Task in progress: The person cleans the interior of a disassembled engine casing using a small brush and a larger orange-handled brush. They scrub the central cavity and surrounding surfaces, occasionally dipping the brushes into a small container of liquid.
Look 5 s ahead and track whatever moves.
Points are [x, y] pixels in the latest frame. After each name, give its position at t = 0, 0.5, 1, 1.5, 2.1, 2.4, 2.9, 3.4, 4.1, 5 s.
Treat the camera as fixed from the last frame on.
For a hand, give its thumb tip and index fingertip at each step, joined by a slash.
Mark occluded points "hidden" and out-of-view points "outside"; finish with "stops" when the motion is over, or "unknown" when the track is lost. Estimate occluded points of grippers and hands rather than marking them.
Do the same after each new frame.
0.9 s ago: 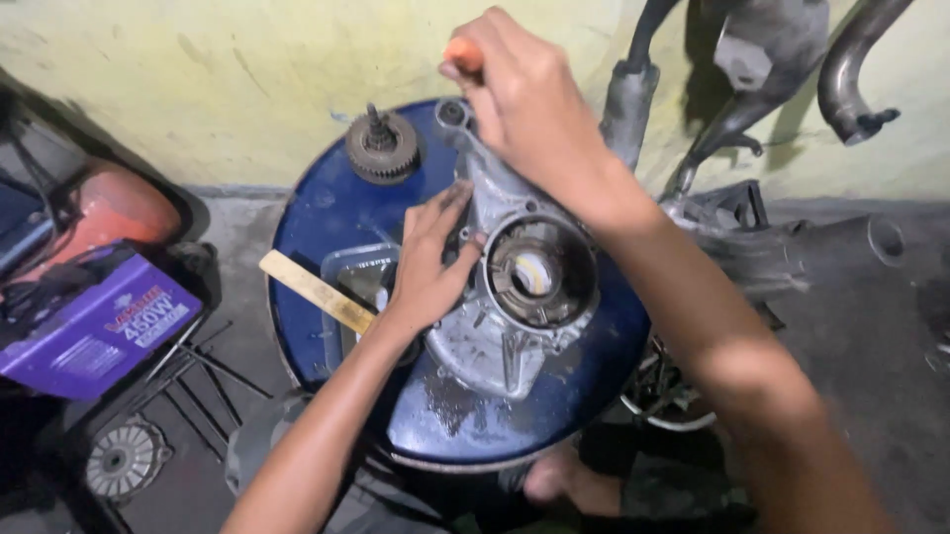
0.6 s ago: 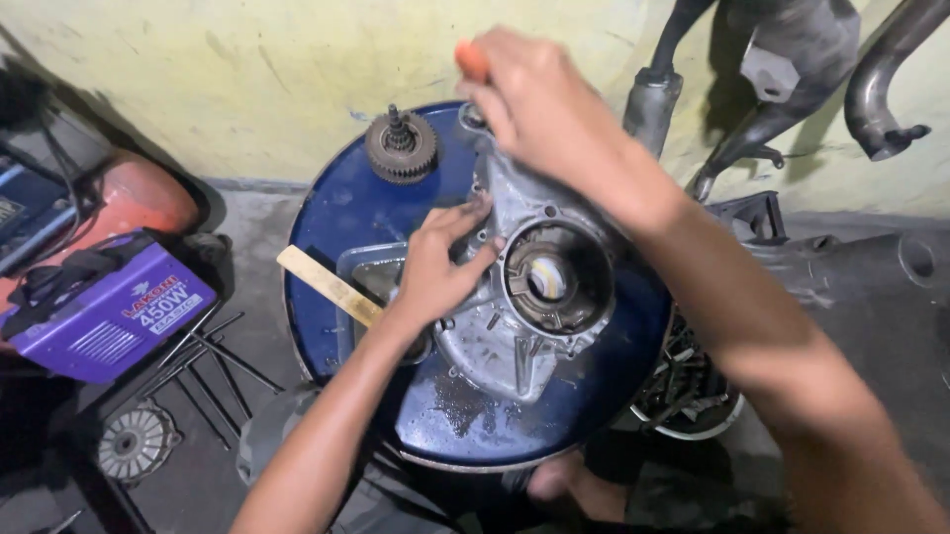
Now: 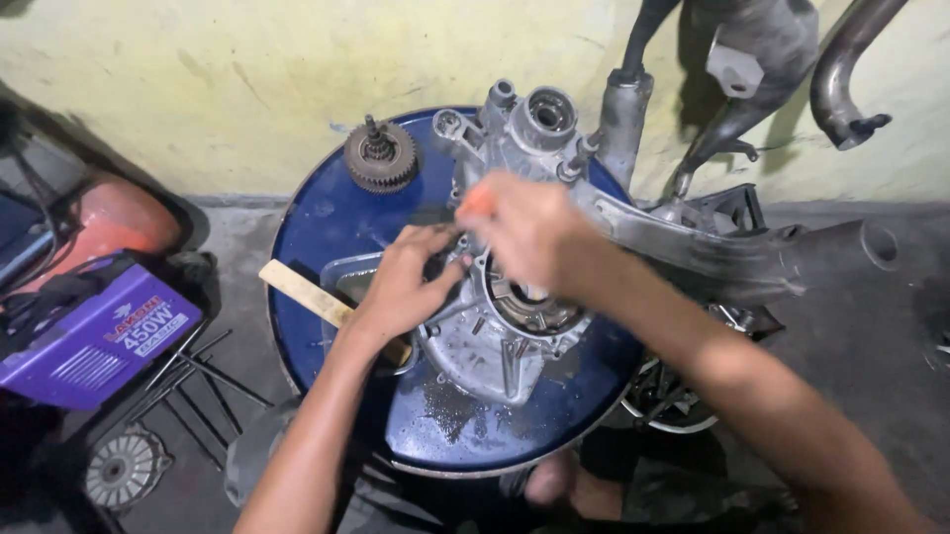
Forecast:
orange-handled paintbrush: [481, 212] [566, 221] [700, 172] [650, 217] [524, 280] [635, 327] [616, 402] [637, 379] [685, 181] [714, 257]
left hand: [467, 264]/[468, 238] [489, 270]/[473, 230] [495, 271]/[476, 231] [493, 268]/[473, 231] [481, 255]/[477, 232] [478, 266]/[473, 228] stops
right hand: [475, 229]/[473, 213] [560, 236]/[552, 236] [721, 164]/[709, 159] [655, 208]/[648, 217] [514, 295]/[516, 284] [652, 336]/[649, 334] [624, 413]/[624, 404] [646, 371]/[637, 383] [685, 171]/[705, 184] [701, 278]/[693, 254]

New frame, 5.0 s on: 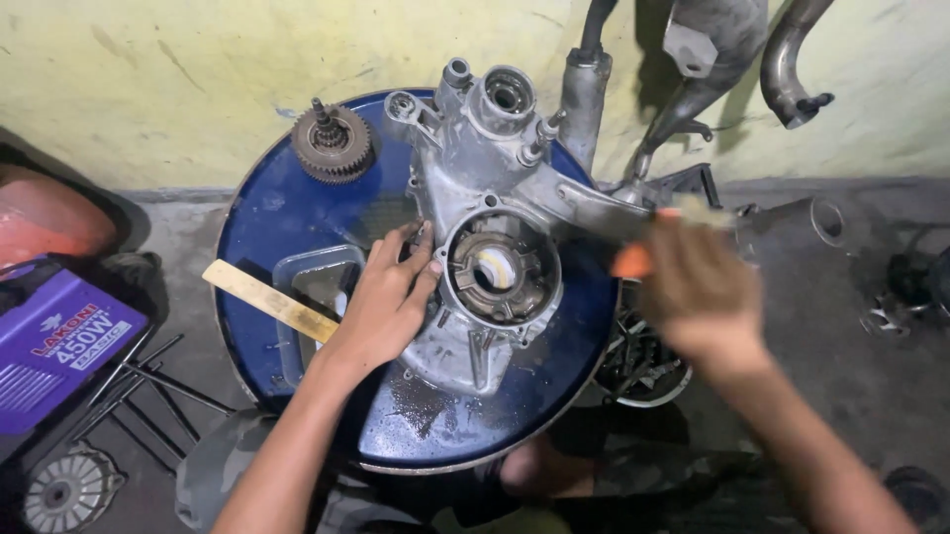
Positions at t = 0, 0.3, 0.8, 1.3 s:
orange-handled paintbrush: [668, 237] [585, 168] [821, 298] [663, 324]
right hand: [657, 259]/[649, 235] [591, 158]/[587, 162] [826, 296]/[825, 313] [645, 357]/[653, 335]

